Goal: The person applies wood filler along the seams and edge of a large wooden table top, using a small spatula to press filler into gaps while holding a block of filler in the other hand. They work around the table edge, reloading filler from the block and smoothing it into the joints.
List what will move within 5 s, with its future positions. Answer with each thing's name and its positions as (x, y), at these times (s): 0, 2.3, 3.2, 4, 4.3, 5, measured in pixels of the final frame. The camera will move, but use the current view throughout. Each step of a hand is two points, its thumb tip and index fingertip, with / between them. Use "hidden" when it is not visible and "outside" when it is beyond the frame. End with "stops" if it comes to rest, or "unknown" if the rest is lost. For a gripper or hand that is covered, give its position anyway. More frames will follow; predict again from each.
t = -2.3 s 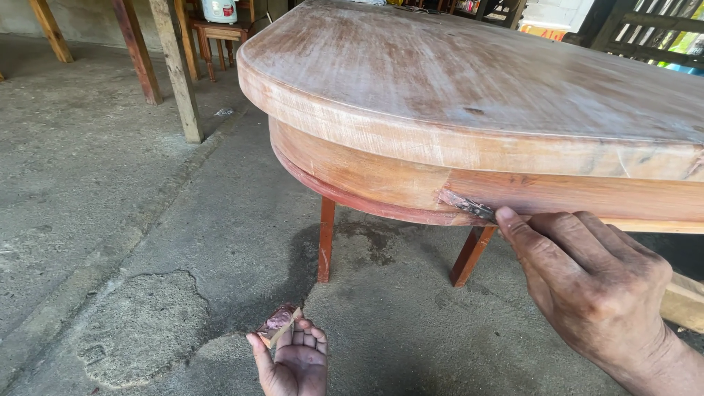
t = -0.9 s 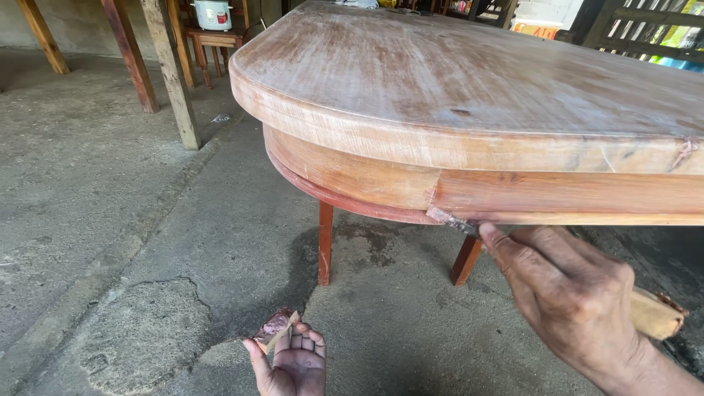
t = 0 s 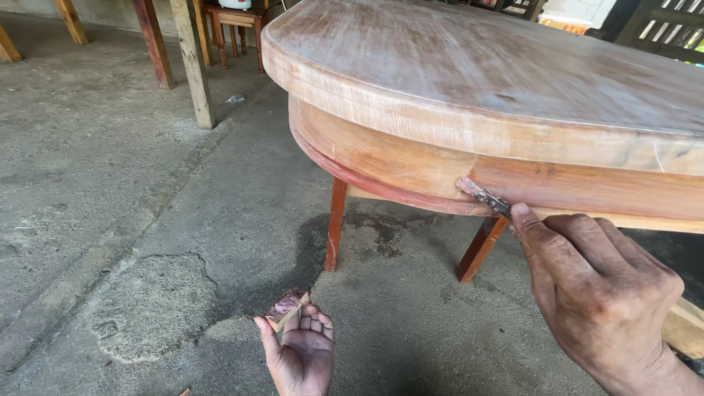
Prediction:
narrow metal spatula with wooden handle: (495, 202) outside (698, 224) (702, 213) outside outside
small wooden block with pink filler: (287, 309) (377, 303) stops
left hand: (253, 320)/(298, 297) (353, 299)/(388, 304) (353, 304)/(388, 301) stops
right hand: (528, 237)/(523, 213) outside (676, 263)/outside (682, 254)/outside (686, 253)/outside outside

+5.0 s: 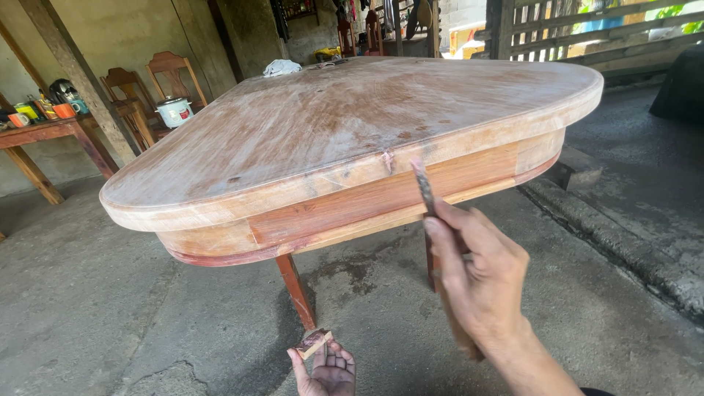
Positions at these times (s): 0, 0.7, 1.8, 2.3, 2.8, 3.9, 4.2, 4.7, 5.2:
narrow metal spatula with wooden handle: (427, 194) (415, 195) (413, 184) (526, 237) (581, 287) (664, 169) (703, 100) (577, 187) (542, 202)
small wooden block with pink filler: (313, 343) (317, 342) (315, 339) (378, 327) (437, 315) (515, 248) (545, 261) (487, 262) (483, 247)
right hand: (427, 225)/(429, 206) (419, 220)/(424, 206) (419, 211)/(423, 196) (532, 263)/(528, 250) (581, 297)/(576, 294) (669, 175)/(663, 176) (696, 112)/(699, 116) (581, 191)/(583, 196) (545, 205)/(546, 206)

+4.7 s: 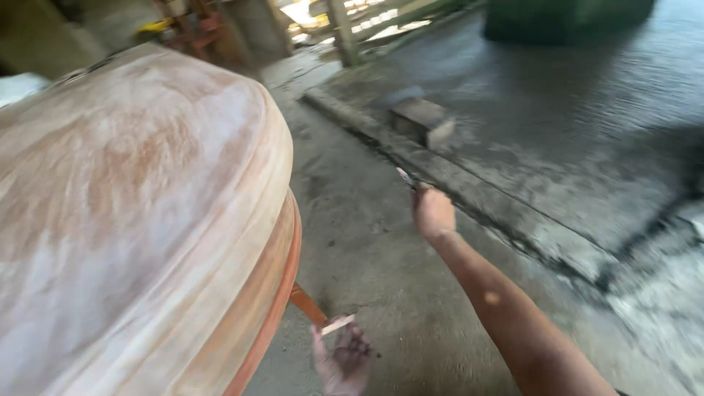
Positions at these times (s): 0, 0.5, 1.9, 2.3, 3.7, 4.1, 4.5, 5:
narrow metal spatula with wooden handle: (412, 184) (394, 193) (339, 89) (313, 79) hidden (298, 191) (285, 190) (281, 199)
small wooden block with pink filler: (337, 324) (323, 315) hidden hidden hidden hidden hidden outside
left hand: (310, 327)/(344, 319) (300, 327)/(330, 312) unknown
right hand: (416, 188)/(422, 192) (397, 196)/(400, 195) (347, 96)/(342, 91) (316, 70)/(318, 65) unknown

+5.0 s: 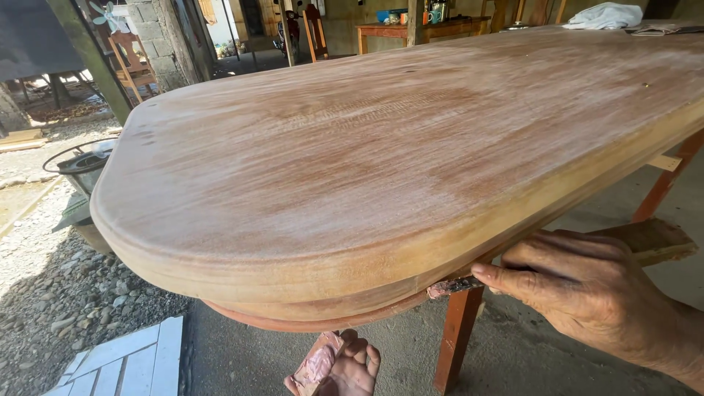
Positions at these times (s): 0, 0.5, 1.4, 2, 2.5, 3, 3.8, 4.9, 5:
narrow metal spatula with wooden handle: (460, 285) (460, 285) (469, 288) (472, 297) (481, 300) (471, 305) (479, 298) (456, 302) (464, 310)
small wooden block with pink filler: (316, 364) (317, 362) (323, 359) (325, 361) (330, 356) (327, 357) (330, 355) (328, 356) (326, 365)
left hand: (283, 381)/(328, 324) (282, 373)/(330, 322) (288, 371)/(334, 327) (296, 366)/(330, 331) (300, 363)/(336, 328) (296, 364)/(334, 329) (304, 358)/(336, 323) (300, 361)/(333, 325) (298, 371)/(330, 334)
right hand: (509, 296)/(486, 273) (539, 298)/(497, 276) (538, 297)/(491, 279) (536, 376)/(507, 299) (556, 327)/(530, 310) (558, 319)/(504, 295) (543, 314)/(502, 286) (501, 327)/(488, 296) (516, 338)/(498, 301)

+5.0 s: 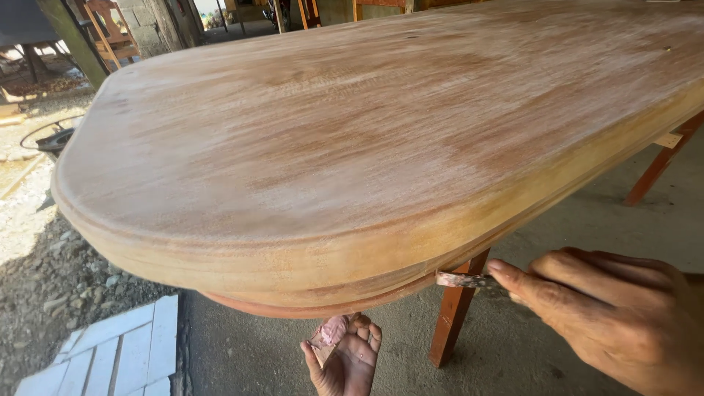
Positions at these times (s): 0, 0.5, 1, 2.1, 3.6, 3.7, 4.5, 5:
narrow metal spatula with wooden handle: (474, 282) (449, 355) (408, 367) (428, 342) (404, 344) (410, 354) (430, 336) (507, 285)
small wooden block with pink filler: (329, 337) (360, 359) (363, 349) (377, 344) (373, 337) (376, 338) (385, 324) (331, 333)
left hand: (301, 342)/(332, 306) (327, 385)/(369, 313) (349, 384)/(362, 306) (382, 383)/(368, 308) (363, 360)/(366, 305) (371, 367)/(364, 304) (405, 356)/(374, 297) (309, 348)/(339, 303)
right hand: (527, 310)/(510, 273) (512, 369)/(468, 339) (481, 388)/(447, 354) (451, 366)/(461, 366) (464, 370)/(440, 344) (462, 370)/(438, 346) (448, 338)/(453, 346) (540, 309)/(529, 281)

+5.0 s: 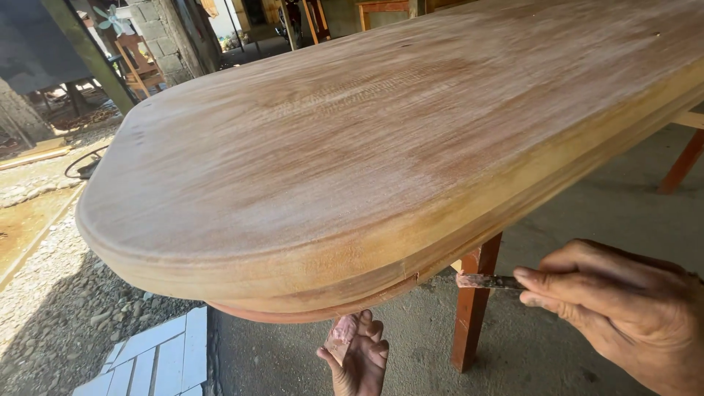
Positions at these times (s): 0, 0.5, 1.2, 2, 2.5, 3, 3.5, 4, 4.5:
narrow metal spatula with wooden handle: (498, 283) (463, 274) (475, 273) (480, 266) (478, 271) (477, 275) (457, 270) (463, 274) (461, 282)
small wooden block with pink filler: (341, 338) (335, 336) (328, 336) (325, 334) (322, 335) (321, 335) (319, 335) (321, 334) (320, 329)
left hand: (319, 353)/(348, 308) (310, 346)/(351, 305) (300, 350)/(343, 306) (297, 353)/(339, 307) (293, 356)/(337, 307) (293, 353)/(336, 305) (292, 353)/(334, 307) (293, 348)/(334, 305) (293, 347)/(332, 305)
right hand: (533, 305)/(518, 277) (497, 288)/(488, 265) (517, 300)/(500, 265) (523, 284)/(509, 263) (510, 288)/(505, 268) (506, 296)/(496, 265) (505, 288)/(482, 262) (519, 301)/(488, 279) (525, 292)/(485, 268)

